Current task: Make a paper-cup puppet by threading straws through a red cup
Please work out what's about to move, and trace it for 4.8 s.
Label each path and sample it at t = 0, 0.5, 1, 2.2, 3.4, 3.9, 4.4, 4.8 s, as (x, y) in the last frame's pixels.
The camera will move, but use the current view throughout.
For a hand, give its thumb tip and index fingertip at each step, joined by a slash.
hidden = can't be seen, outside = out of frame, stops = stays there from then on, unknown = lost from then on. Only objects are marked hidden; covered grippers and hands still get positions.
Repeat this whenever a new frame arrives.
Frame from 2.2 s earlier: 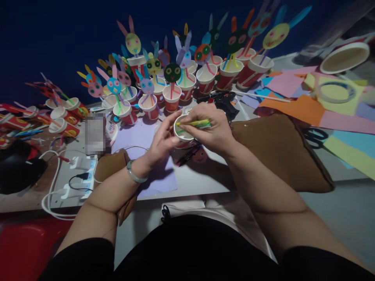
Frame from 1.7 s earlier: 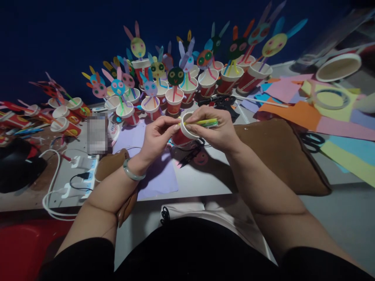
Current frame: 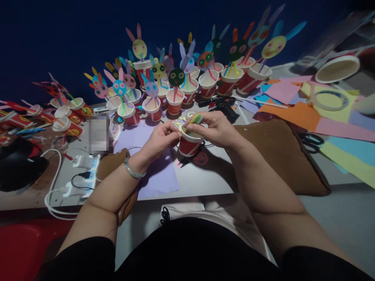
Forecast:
bunch of yellow, green and pale blue straws: (194, 121) (185, 130) (191, 122) (189, 130) (189, 124) (195, 117) (191, 119) (188, 120)
left hand: (185, 133)/(176, 133) (182, 140)/(183, 134) (185, 141)/(184, 126) unknown
right hand: (185, 128)/(186, 129) (177, 139)/(181, 138) (183, 128)/(187, 125) (180, 139)/(186, 132) (182, 127)/(190, 126) (189, 120)/(194, 119) (184, 122)/(191, 120) (180, 124)/(186, 124)

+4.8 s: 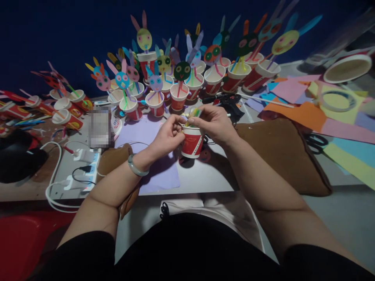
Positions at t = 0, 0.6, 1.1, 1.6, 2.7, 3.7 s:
red paper cup: (192, 141) (193, 142) (192, 141) (186, 124) (183, 127) (181, 129)
bunch of yellow, green and pale blue straws: (193, 116) (190, 124) (187, 123) (172, 117) (167, 118) (166, 117)
left hand: (184, 134)/(183, 124) (187, 136)/(192, 132) (189, 135)/(188, 136) (182, 118)/(175, 119) (185, 117)/(176, 114) (184, 117)/(173, 115)
right hand: (186, 120)/(191, 120) (182, 130)/(185, 131) (181, 127)/(178, 119) (181, 139)/(178, 108) (175, 144)/(173, 114) (172, 144)/(169, 115)

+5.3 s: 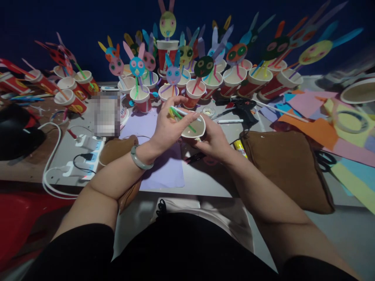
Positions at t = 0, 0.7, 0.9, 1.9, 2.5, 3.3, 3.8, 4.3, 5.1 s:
bunch of yellow, green and pale blue straws: (179, 116) (179, 113) (180, 114) (183, 122) (183, 118) (184, 118) (185, 119) (181, 113) (190, 112)
right hand: (182, 143)/(184, 115) (184, 140)/(185, 116) (185, 138)/(185, 114) (193, 137)/(190, 112) (188, 139)/(187, 112) (185, 142)/(192, 109) (184, 142)/(189, 114) (190, 138)/(189, 118) (203, 117)/(206, 122)

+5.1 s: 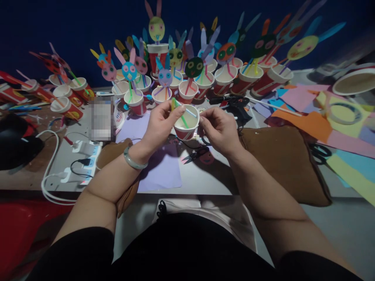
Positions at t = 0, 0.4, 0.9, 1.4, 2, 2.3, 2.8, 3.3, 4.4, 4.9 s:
red paper cup: (186, 123) (183, 120) (186, 122) (184, 126) (185, 132) (184, 131) (183, 130) (186, 133) (199, 118) (196, 120)
bunch of yellow, green and pale blue straws: (181, 113) (178, 111) (183, 112) (181, 113) (185, 117) (183, 115) (183, 116) (186, 119) (209, 101) (207, 105)
left hand: (186, 106)/(183, 109) (180, 101)/(179, 103) (187, 104)/(188, 104) (183, 104)/(179, 102) (191, 111)/(186, 111) (186, 108)/(183, 108) (186, 110)/(184, 107) (193, 115)/(189, 113) (192, 116)/(186, 111) (194, 116)/(183, 114)
right hand: (194, 118)/(199, 122) (193, 120)/(195, 124) (189, 123)/(197, 123) (190, 126)/(196, 126) (194, 128)/(192, 128) (188, 127)/(194, 124) (190, 127)/(188, 119) (194, 127)/(186, 123) unknown

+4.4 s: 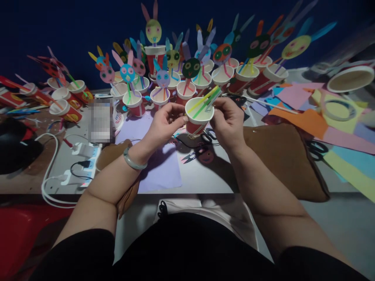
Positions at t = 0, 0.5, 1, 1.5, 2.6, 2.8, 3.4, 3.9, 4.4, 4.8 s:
red paper cup: (197, 118) (195, 119) (193, 127) (196, 133) (196, 148) (195, 148) (193, 143) (194, 141) (197, 141) (192, 142)
bunch of yellow, green and pale blue straws: (207, 101) (205, 105) (205, 108) (203, 112) (202, 122) (203, 122) (199, 115) (198, 128) (195, 128) (202, 125)
left hand: (191, 116)/(185, 111) (192, 115)/(182, 114) (186, 121)/(189, 119) (185, 125)/(190, 127) (198, 137)/(195, 130) (197, 132)/(194, 133) (193, 123)/(187, 133) (195, 142)/(180, 138) (196, 137)/(183, 138) (200, 134)/(182, 135)

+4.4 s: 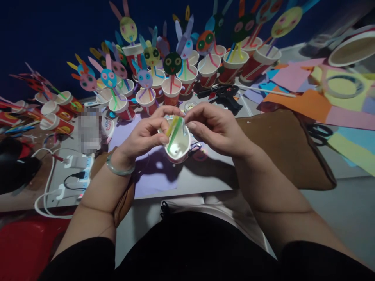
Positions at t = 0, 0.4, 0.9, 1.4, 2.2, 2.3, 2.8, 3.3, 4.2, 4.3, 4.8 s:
red paper cup: (178, 144) (175, 145) (174, 141) (182, 134) stops
bunch of yellow, green and pale blue straws: (175, 130) (183, 126) (184, 127) (187, 123) (187, 128) (187, 128) (186, 130) (183, 127) (186, 131) stops
left hand: (174, 141)/(166, 142) (180, 137)/(167, 137) (179, 132)/(170, 121) (172, 116)/(185, 124) (180, 119)/(185, 124) (181, 119)/(186, 125) (180, 119)/(182, 123) (179, 118)/(182, 121) (181, 120)/(181, 125) (180, 119)/(181, 125) (179, 118)/(178, 126)
right hand: (187, 126)/(183, 126) (177, 138)/(181, 133) (173, 136)/(176, 137) (184, 128)/(183, 132) (184, 131)/(183, 130) (185, 132)/(183, 130) (184, 133)/(181, 135) (182, 130)/(177, 130) (184, 135)/(182, 137) stops

